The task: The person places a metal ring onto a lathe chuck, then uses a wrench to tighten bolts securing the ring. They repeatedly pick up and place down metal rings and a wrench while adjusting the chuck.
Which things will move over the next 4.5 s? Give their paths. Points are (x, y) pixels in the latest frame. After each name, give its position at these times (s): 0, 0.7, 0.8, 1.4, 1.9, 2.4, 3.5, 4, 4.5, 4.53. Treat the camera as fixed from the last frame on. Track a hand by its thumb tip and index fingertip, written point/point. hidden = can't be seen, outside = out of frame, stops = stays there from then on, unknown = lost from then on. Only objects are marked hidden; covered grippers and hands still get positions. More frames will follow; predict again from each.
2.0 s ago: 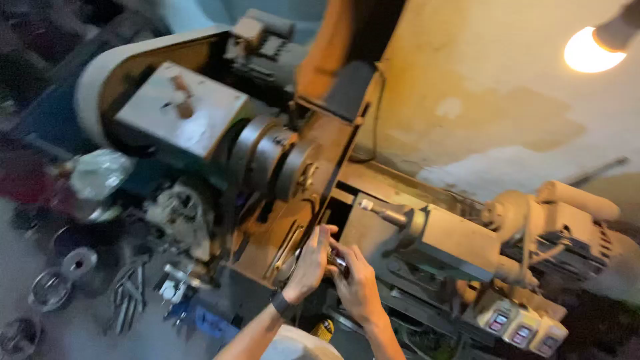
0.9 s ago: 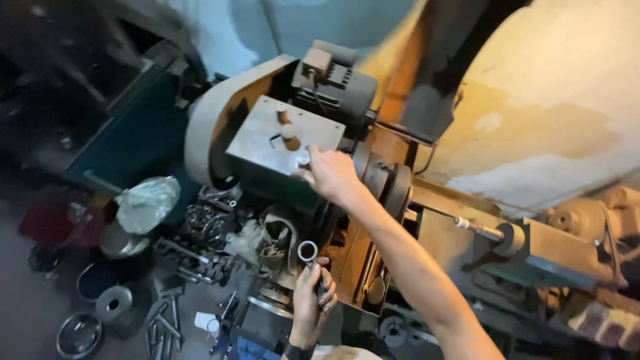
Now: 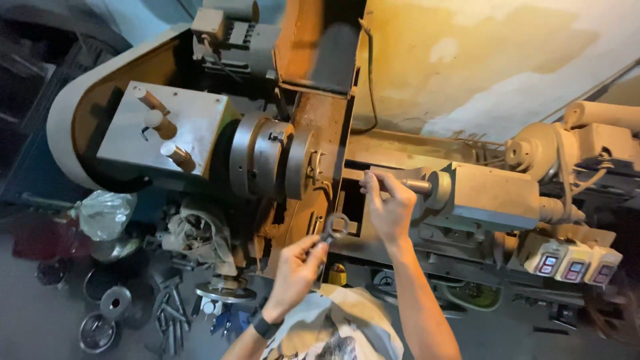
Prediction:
metal connecting rod with ring end: (329, 235) (316, 233) (314, 233) (317, 229) (305, 232) (303, 155) (297, 161) stops
left hand: (324, 249)/(330, 246) (308, 242)/(314, 234) (307, 241)/(311, 235) (315, 239)/(315, 218) (311, 236)/(312, 219) (301, 159)/(305, 145) (298, 168)/(302, 154) stops
right hand: (367, 178)/(366, 177) (328, 233)/(322, 216) (328, 234)/(320, 215) (324, 238)/(317, 213) (320, 225)/(313, 229) (333, 207)/(325, 215) (297, 190)/(310, 154) (294, 191)/(307, 156) stops

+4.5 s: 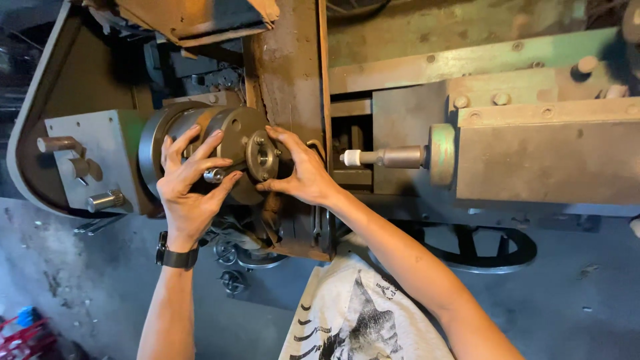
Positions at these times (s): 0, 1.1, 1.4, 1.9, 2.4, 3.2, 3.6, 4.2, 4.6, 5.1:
metal connecting rod with ring end: (225, 172) hidden hidden (221, 164) (211, 171) (205, 174) (208, 163) (207, 158) (135, 279) (135, 279)
round steel lathe chuck: (205, 154) (205, 154) (205, 154) (205, 154) (205, 154) (205, 154) (205, 154) (205, 154) (184, 181) (236, 150)
small steel wrench: (318, 222) (318, 222) (318, 222) (318, 222) (318, 222) (318, 222) (318, 222) (318, 222) (327, 225) (338, 228)
left hand: (237, 174)/(227, 162) (285, 127)/(281, 112) (291, 120)/(288, 110) (291, 167)/(287, 154) (279, 172)/(270, 153) (270, 167)/(259, 132) (274, 161)/(269, 133) (272, 164)/(268, 132) (141, 163)/(95, 143) (176, 119)/(160, 113)
right hand: (260, 190)/(268, 129) (289, 165)/(291, 132) (293, 161)/(297, 136) (296, 154)/(296, 132) (286, 157)/(284, 129) (291, 157)/(281, 121) (285, 138)/(284, 129) (279, 153)/(278, 132) (343, 185)/(342, 167) (333, 235)/(337, 226)

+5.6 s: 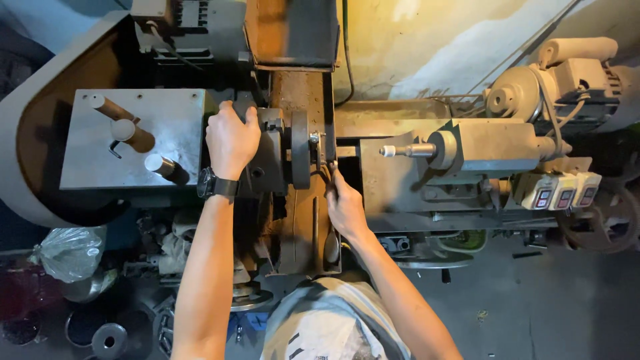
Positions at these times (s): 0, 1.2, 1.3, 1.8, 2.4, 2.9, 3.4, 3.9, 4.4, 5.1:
round steel lathe chuck: (270, 150) (269, 151) (268, 150) (270, 152) (268, 149) (266, 149) (270, 146) (269, 140) (247, 150) (185, 156)
small steel wrench: (333, 168) (320, 169) (326, 168) (331, 168) (320, 158) (327, 162) (319, 157) (324, 183) (330, 205) (330, 205)
long dark metal bar: (315, 228) (315, 228) (315, 228) (315, 228) (315, 228) (315, 228) (315, 228) (315, 228) (304, 215) (347, 200)
left hand: (251, 108)/(229, 104) (246, 119)/(227, 110) (246, 127)/(225, 115) (250, 176)/(223, 162) (248, 113)/(226, 106) (247, 159)/(224, 142) (247, 119)/(226, 106) (247, 121)/(228, 104) (242, 99)/(221, 94) (187, 211)/(167, 203)
right hand: (332, 190)/(332, 166) (323, 190)/(323, 171) (330, 186)/(330, 167) (332, 186)/(332, 167) (323, 187)/(320, 162) (327, 180)/(328, 162) (320, 181)/(317, 160) (316, 198)/(332, 189) (295, 241)/(288, 236) (311, 213)/(311, 210)

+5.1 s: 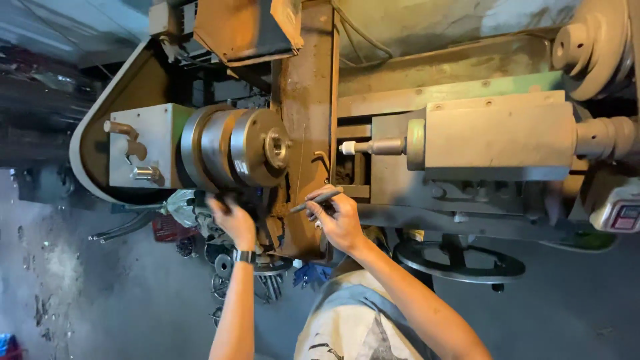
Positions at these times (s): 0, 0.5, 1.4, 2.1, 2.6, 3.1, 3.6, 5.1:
round steel lathe chuck: (232, 147) (232, 143) (233, 146) (237, 144) (237, 138) (233, 140) (234, 140) (275, 148)
long dark metal bar: (316, 200) (322, 198) (247, 48) (233, 62) (283, 38) (309, 34) (307, 41) (300, 236)
left hand: (229, 200)/(213, 195) (174, 139)/(164, 127) (206, 99)/(198, 105) (209, 96)/(200, 105) (206, 106)/(195, 111) (222, 198)/(206, 192) (199, 88)/(189, 84) (245, 108)/(239, 122)
right hand: (310, 205)/(310, 201) (313, 201)/(314, 198) (239, 66)/(252, 65) (235, 87)/(249, 84) (270, 40)/(280, 47) (300, 25)/(310, 41) (298, 34)/(305, 46) (389, 169)/(386, 160)

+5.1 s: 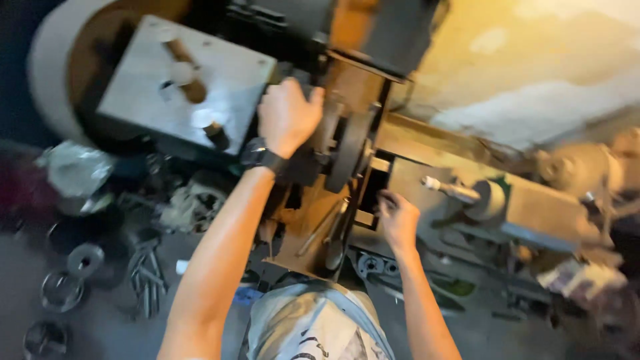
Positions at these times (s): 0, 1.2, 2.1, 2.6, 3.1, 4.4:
small steel wrench: (336, 221) (320, 239) (367, 156) (369, 167) (367, 160) (365, 155)
left hand: (320, 90)/(295, 97) (325, 89)/(299, 79) (320, 89)/(295, 77) (308, 98)/(291, 83) (314, 107)/(296, 89) (306, 118)/(290, 94)
right hand: (383, 199)/(381, 192) (323, 229)/(324, 225) (363, 173)/(364, 165) (375, 176)/(375, 167) (366, 175)/(366, 166) (366, 174)/(365, 166)

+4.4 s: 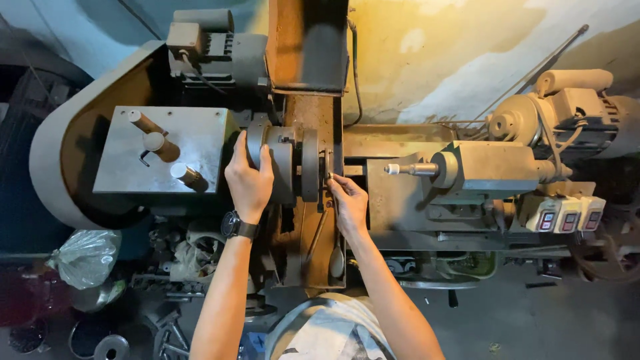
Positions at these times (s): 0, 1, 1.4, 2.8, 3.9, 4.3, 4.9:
round steel lathe chuck: (283, 165) (268, 163) stops
small steel wrench: (328, 166) (309, 247) stops
left hand: (264, 146)/(244, 129) (211, 285)/(202, 275) (197, 321)/(195, 324) (223, 330)/(222, 331) (234, 306)/(202, 316) (223, 306)/(194, 311) (228, 313)/(200, 308)
right hand: (333, 182)/(331, 175) (279, 266)/(275, 260) (247, 294)/(241, 288) (250, 292)/(246, 288) (249, 294)/(247, 287) (253, 296)/(250, 290) (299, 290)/(309, 291)

